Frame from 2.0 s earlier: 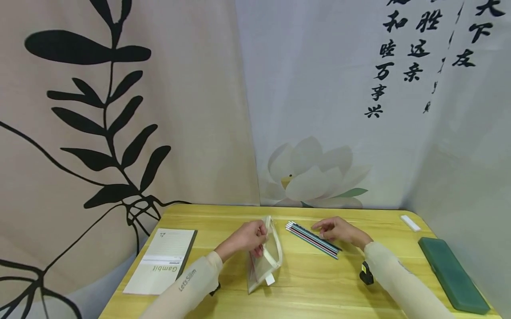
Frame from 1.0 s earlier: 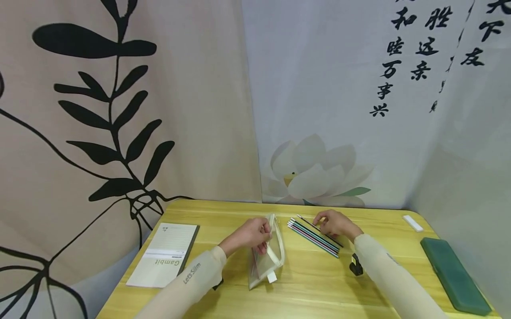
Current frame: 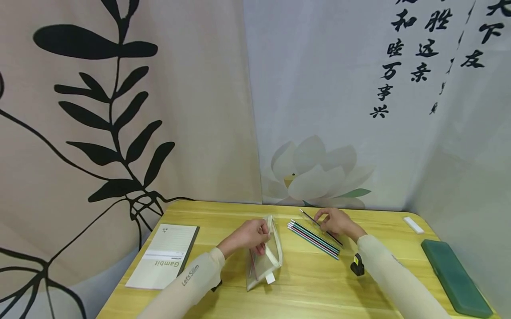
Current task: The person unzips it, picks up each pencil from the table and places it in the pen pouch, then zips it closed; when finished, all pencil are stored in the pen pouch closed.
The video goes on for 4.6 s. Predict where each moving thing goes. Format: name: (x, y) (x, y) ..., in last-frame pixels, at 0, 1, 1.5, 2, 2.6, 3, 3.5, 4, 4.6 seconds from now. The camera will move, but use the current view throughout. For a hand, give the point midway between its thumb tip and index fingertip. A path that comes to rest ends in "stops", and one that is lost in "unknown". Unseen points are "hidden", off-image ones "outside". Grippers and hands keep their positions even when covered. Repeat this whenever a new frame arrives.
translucent cream pen pouch: (264, 255) (266, 255) (267, 259) (268, 262) (269, 261) (269, 260) (268, 257) (272, 246) (272, 249)
black pencil: (322, 228) (289, 242) (281, 247) (279, 250) hidden hidden hidden hidden hidden
right hand: (313, 224) (281, 235) (273, 238) (269, 239) (269, 237) (268, 239) (273, 236) (295, 223) (315, 227)

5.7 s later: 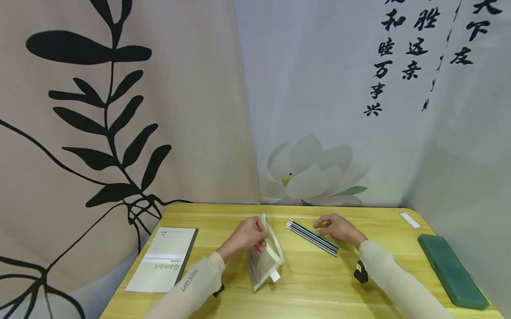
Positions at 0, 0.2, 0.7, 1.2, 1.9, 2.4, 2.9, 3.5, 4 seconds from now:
dark green pencil: (315, 234) (315, 234) (316, 234) (316, 233) (316, 231) (317, 231) (318, 230) (324, 228) (302, 231)
right hand: (310, 230) (311, 230) (311, 232) (312, 230) (311, 230) (309, 229) (309, 227) (313, 223) (295, 225)

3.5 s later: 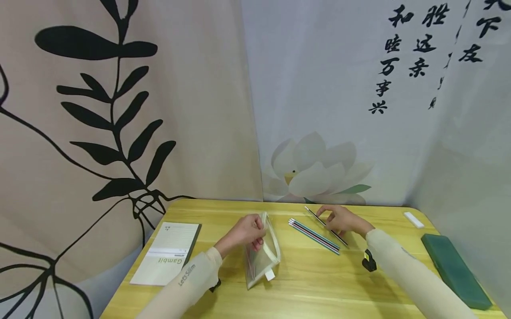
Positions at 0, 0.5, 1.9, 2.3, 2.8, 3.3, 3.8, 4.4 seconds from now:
dark green pencil: (327, 226) (305, 229) (282, 241) hidden hidden hidden hidden hidden
right hand: (316, 221) (298, 222) (271, 231) (270, 233) (281, 225) (304, 221) (312, 226) (310, 228)

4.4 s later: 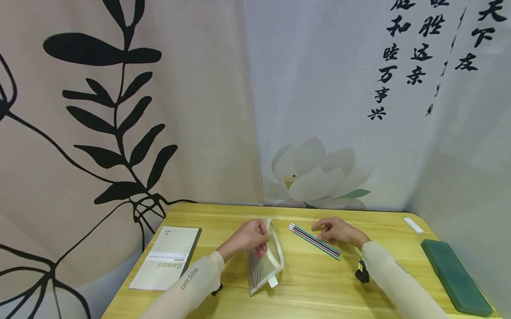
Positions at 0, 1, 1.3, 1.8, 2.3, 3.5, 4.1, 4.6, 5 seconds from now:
teal pencil: (316, 238) (320, 239) (322, 239) (322, 239) (321, 236) (279, 249) hidden hidden hidden
right hand: (311, 233) (313, 238) (314, 238) (314, 237) (312, 231) (270, 239) (268, 240) (280, 232) (296, 230)

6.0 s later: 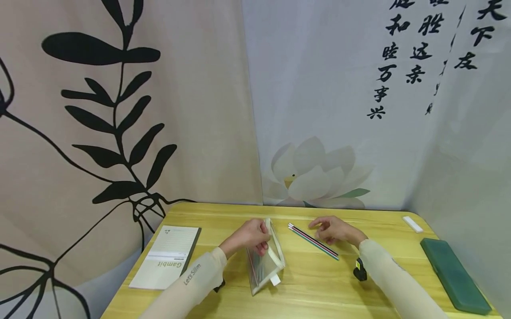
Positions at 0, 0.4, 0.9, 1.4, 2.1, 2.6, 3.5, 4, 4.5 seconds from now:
black pencil: (314, 239) (314, 239) (316, 239) (318, 239) (320, 239) (320, 236) (283, 250) (280, 251) (277, 253)
right hand: (308, 231) (306, 234) (306, 234) (307, 235) (308, 235) (308, 228) (274, 239) (271, 241) (267, 239)

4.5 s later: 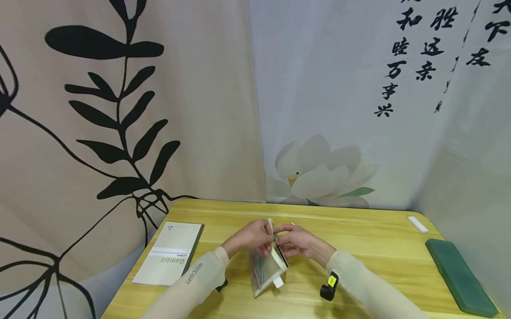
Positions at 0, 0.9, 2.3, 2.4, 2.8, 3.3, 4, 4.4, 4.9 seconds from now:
right hand: (270, 237) (269, 238) (313, 231) (313, 232) (310, 234) (309, 235) (310, 235) (312, 237) (313, 232)

